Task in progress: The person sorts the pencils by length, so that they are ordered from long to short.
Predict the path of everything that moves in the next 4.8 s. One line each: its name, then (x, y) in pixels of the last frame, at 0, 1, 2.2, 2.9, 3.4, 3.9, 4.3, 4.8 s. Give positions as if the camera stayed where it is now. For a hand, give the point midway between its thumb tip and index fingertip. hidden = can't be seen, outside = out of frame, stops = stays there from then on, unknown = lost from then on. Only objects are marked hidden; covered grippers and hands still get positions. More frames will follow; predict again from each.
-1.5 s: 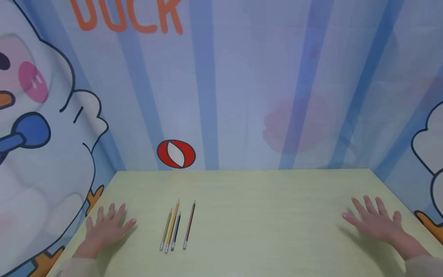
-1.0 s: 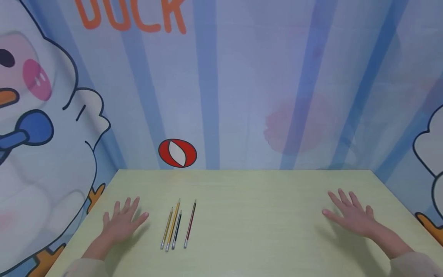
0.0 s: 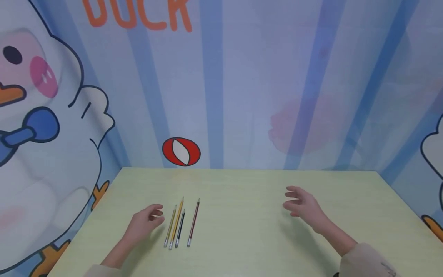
left hand: (168, 205) (179, 209) (183, 212) (183, 212) (183, 213) (182, 213) (182, 214) (181, 209)
right hand: (279, 191) (234, 200) (204, 208) (195, 209) (193, 211) (199, 211) stops

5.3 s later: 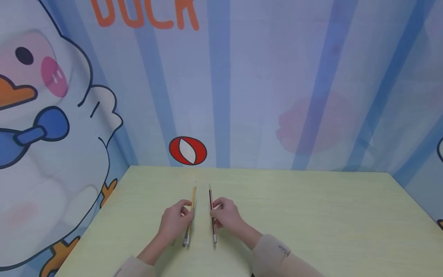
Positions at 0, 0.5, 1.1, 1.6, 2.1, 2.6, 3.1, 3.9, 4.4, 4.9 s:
long yellow pencil: (192, 214) (206, 213) (222, 222) (233, 225) (244, 224) (252, 219) stops
red and black striped pencil: (213, 215) (221, 215) (228, 225) (241, 229) (265, 233) (279, 233) (282, 231) (280, 225) (272, 217) (268, 212)
left hand: (194, 203) (207, 204) (224, 213) (234, 215) (244, 214) (251, 209) stops
right hand: (212, 204) (220, 205) (226, 215) (237, 219) (260, 221) (273, 221) (276, 219) (274, 214) (267, 206) (263, 202)

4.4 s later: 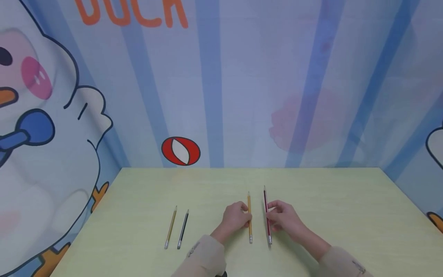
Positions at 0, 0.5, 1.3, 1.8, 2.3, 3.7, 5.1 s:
red and black striped pencil: (267, 215) (263, 211) (258, 213) (258, 216) (256, 219) stops
left hand: (247, 208) (247, 208) (247, 207) (246, 208) (247, 208) (247, 208) (223, 218)
right hand: (262, 205) (258, 201) (253, 203) (254, 206) (252, 208) (252, 208) (244, 219)

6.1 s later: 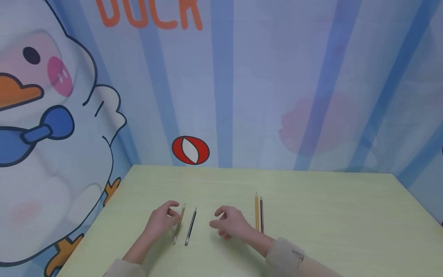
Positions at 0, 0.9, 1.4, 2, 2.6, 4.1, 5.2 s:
olive-gold pencil: (179, 224) (179, 224) (180, 224) (180, 224) (179, 223) (179, 223) (214, 216)
short dark blue pencil: (191, 226) (191, 226) (191, 226) (193, 226) (196, 225) (200, 226) (223, 220)
left hand: (183, 205) (181, 212) (182, 214) (182, 214) (182, 214) (183, 215) (216, 210)
right hand: (213, 213) (194, 216) (192, 215) (194, 217) (196, 216) (200, 218) (222, 214)

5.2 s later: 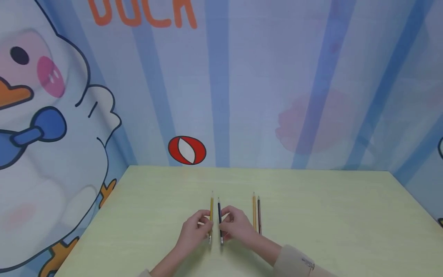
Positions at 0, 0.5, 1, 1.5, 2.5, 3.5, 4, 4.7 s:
olive-gold pencil: (211, 217) (226, 228) (235, 234) (244, 235) (262, 216) (272, 218) (273, 220) (268, 222)
short dark blue pencil: (220, 220) (234, 228) (241, 234) (252, 239) (279, 231) (288, 228) stops
left hand: (213, 210) (227, 221) (236, 227) (244, 228) (260, 211) (272, 211) (272, 214) (267, 216)
right hand: (219, 214) (231, 221) (238, 227) (248, 231) (274, 223) (282, 220) stops

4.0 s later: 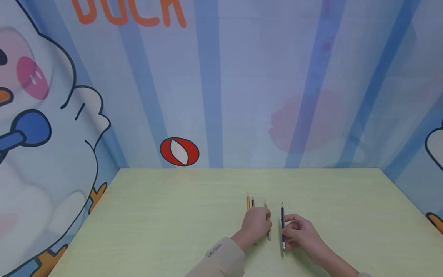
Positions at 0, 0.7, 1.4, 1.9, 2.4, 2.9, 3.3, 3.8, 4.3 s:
short dark blue pencil: (283, 226) (283, 225) (274, 218) (271, 220) (269, 224) stops
right hand: (277, 218) (277, 217) (269, 211) (267, 211) (265, 214) stops

